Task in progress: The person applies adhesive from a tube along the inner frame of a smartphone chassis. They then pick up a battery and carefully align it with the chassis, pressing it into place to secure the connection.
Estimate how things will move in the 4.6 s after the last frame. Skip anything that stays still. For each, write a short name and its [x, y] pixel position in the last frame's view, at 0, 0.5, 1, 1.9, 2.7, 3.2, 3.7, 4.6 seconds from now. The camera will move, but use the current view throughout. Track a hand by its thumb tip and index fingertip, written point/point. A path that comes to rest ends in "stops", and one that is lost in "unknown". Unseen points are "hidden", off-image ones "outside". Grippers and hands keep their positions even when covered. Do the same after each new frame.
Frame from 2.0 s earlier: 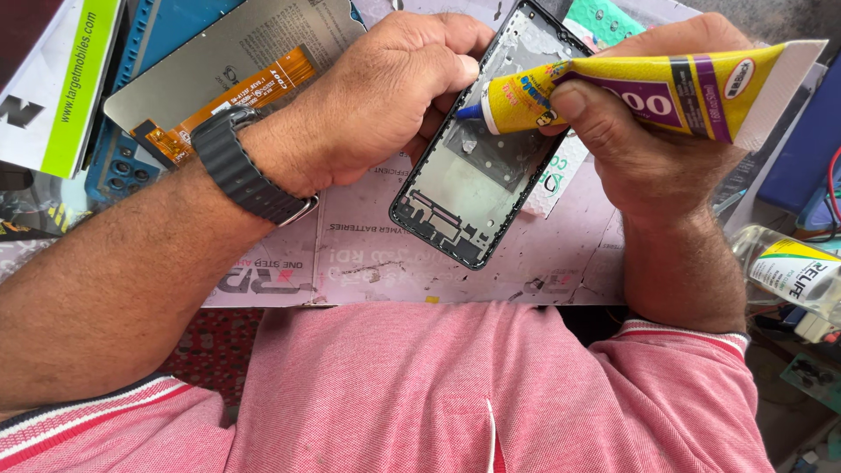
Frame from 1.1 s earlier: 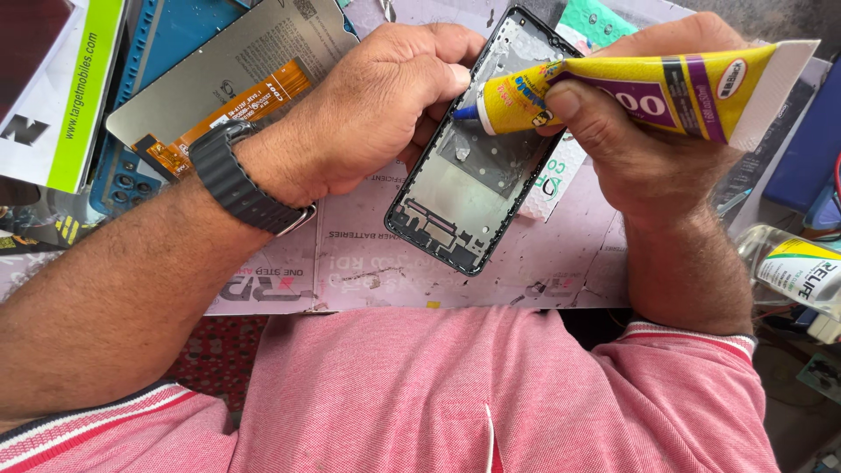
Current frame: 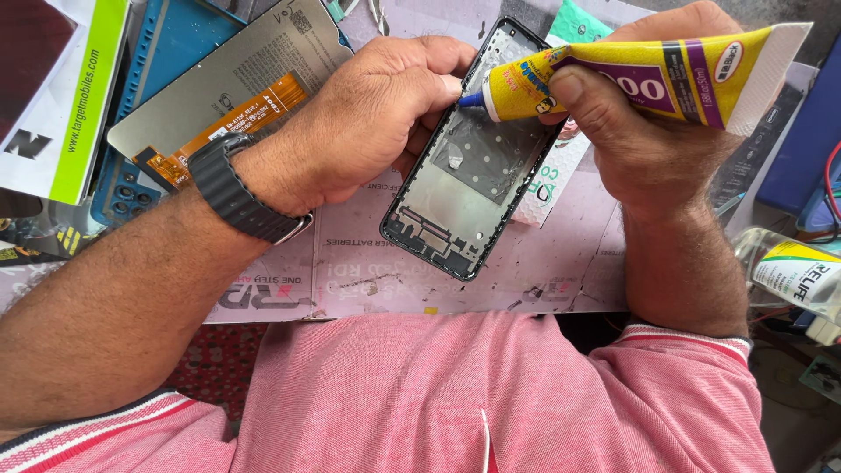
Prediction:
black smartphone chassis frame: [476, 148] [479, 151] [480, 154] [484, 156] [489, 162] [505, 144] [489, 151] [485, 134]
yellow and purple T7000 adhesive tube: [640, 81] [643, 78] [646, 66] [654, 48] hidden hidden hidden [651, 159]
left hand: [454, 91]/[505, 88] [446, 97]/[504, 93] [453, 102]/[507, 96] [449, 106]/[505, 90] [449, 107]/[504, 96] [445, 92]/[501, 82] [447, 91]/[507, 84] [433, 116]/[453, 114]
right hand: [572, 87]/[629, 59] [578, 82]/[630, 56] [585, 78]/[641, 44] [594, 52]/[640, 21] outside unknown

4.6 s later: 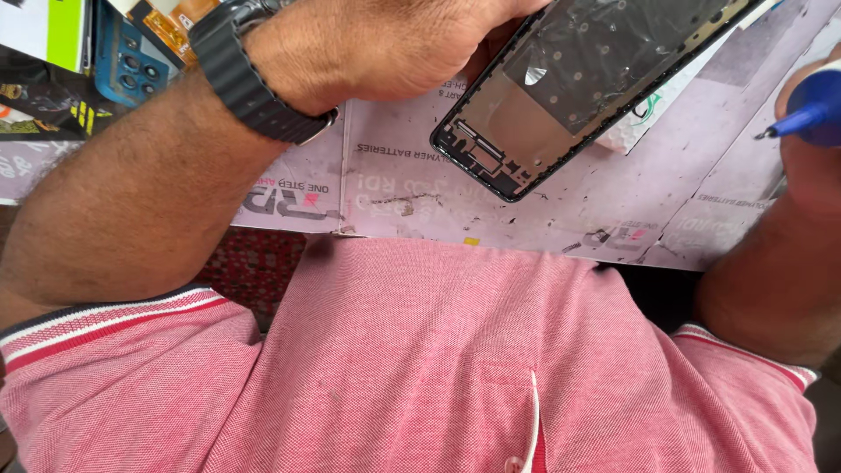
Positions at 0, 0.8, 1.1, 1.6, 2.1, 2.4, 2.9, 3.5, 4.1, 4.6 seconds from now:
black smartphone chassis frame: [598, 50] [532, 55] [566, 60] outside stops
yellow and purple T7000 adhesive tube: [821, 108] [799, 77] [839, 47] [839, 52] outside outside [766, 85] [731, 102] [726, 106] [798, 150]
small white glue cap with pin: hidden hidden hidden hidden hidden hidden [758, 76] [732, 89] [721, 91] [707, 91]
left hand: [528, 23]/[555, 22] [458, 5]/[445, 17] outside outside outside outside [792, 93]/[730, 73] [759, 111]/[702, 96] [742, 115]/[694, 94] [726, 94]/[710, 89]
right hand: outside/[775, 80] outside/[840, 70] outside outside outside outside [784, 79]/[750, 69] [744, 95]/[712, 92] [739, 101]/[708, 97] [786, 138]/[787, 114]

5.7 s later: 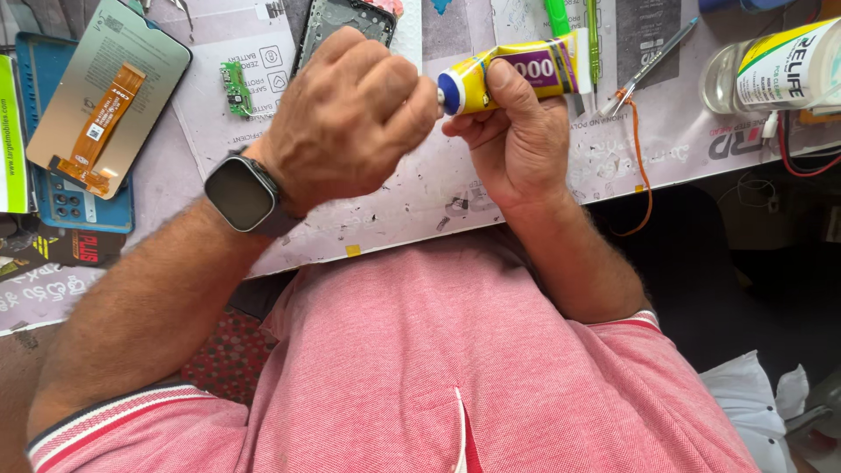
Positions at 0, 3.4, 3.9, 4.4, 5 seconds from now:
black smartphone chassis frame: [342, 29] [297, 110] [283, 105] [265, 100] [273, 115]
yellow and purple T7000 adhesive tube: [519, 74] [409, 306] stops
phone display panel with orange flex cable: [109, 99] [394, 36] [397, 45] [404, 35] [410, 35]
left hand: [429, 107]/[420, 92] [273, 73]/[284, 56] unknown
right hand: [507, 66]/[488, 60] [359, 129]/[331, 54] [367, 131]/[326, 70] [377, 144]/[342, 66] [378, 145]/[341, 55]

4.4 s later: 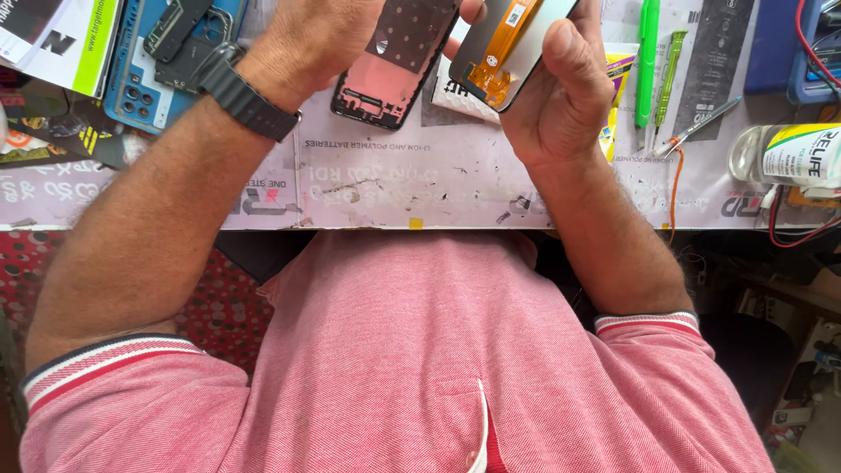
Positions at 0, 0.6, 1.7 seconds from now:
black smartphone chassis frame: [405, 33] [409, 45] outside
right hand: [562, 34]/outside [557, 39]/outside [502, 108]/outside

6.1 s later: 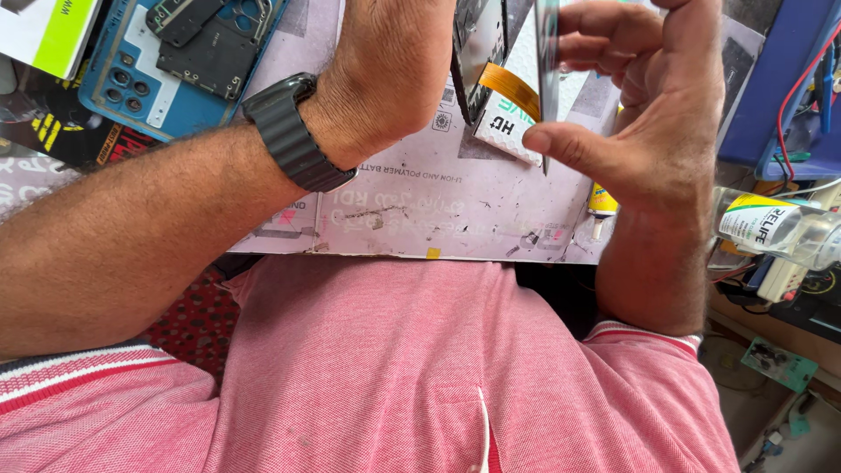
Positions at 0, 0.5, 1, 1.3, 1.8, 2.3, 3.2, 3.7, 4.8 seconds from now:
black smartphone chassis frame: hidden hidden [508, 26] [531, 37] [539, 43] [538, 49] outside outside [525, 54]
phone display panel with orange flex cable: [547, 53] [536, 39] [552, 36] [554, 45] [550, 49] [547, 53] outside outside [550, 69]
right hand: [531, 142]/outside [536, 108]/outside [544, 107]/outside [548, 114]/outside [538, 112]/[575, 23] [533, 113]/[569, 29] [537, 106]/outside [528, 119]/outside [514, 142]/[570, 48]

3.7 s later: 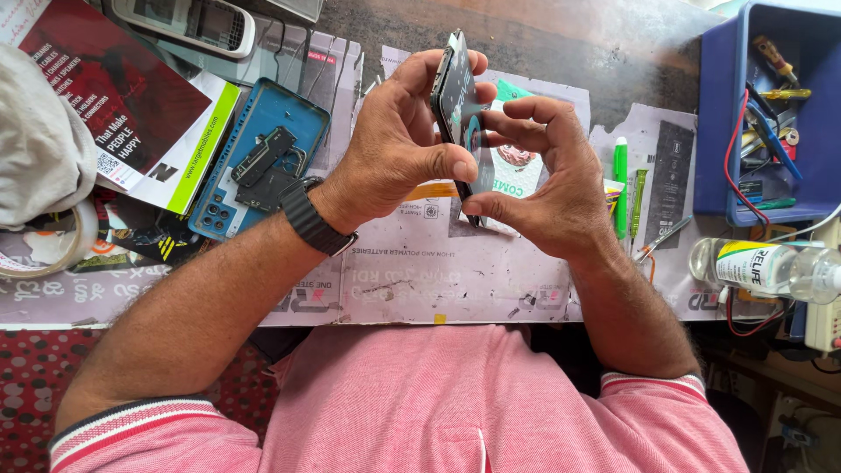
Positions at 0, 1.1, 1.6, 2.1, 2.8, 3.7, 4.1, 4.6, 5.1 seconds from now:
black smartphone chassis frame: [451, 118] [449, 176] [442, 173] [436, 170] [437, 159] [427, 160] [432, 166] [439, 154] [446, 165]
phone display panel with orange flex cable: [470, 125] [472, 181] [461, 191] [453, 164] [453, 154] [450, 154] [449, 164] [449, 160] [450, 171]
left hand: [471, 173]/[477, 61] [460, 195]/[456, 172] unknown
right hand: [466, 216]/[508, 111] [464, 233]/[483, 165] [471, 250]/[491, 188] [476, 219]/[491, 206] [480, 207]/[501, 202] [490, 229]/[529, 189] [491, 224]/[478, 219] [476, 223]/[476, 208] [469, 221]/[479, 203]

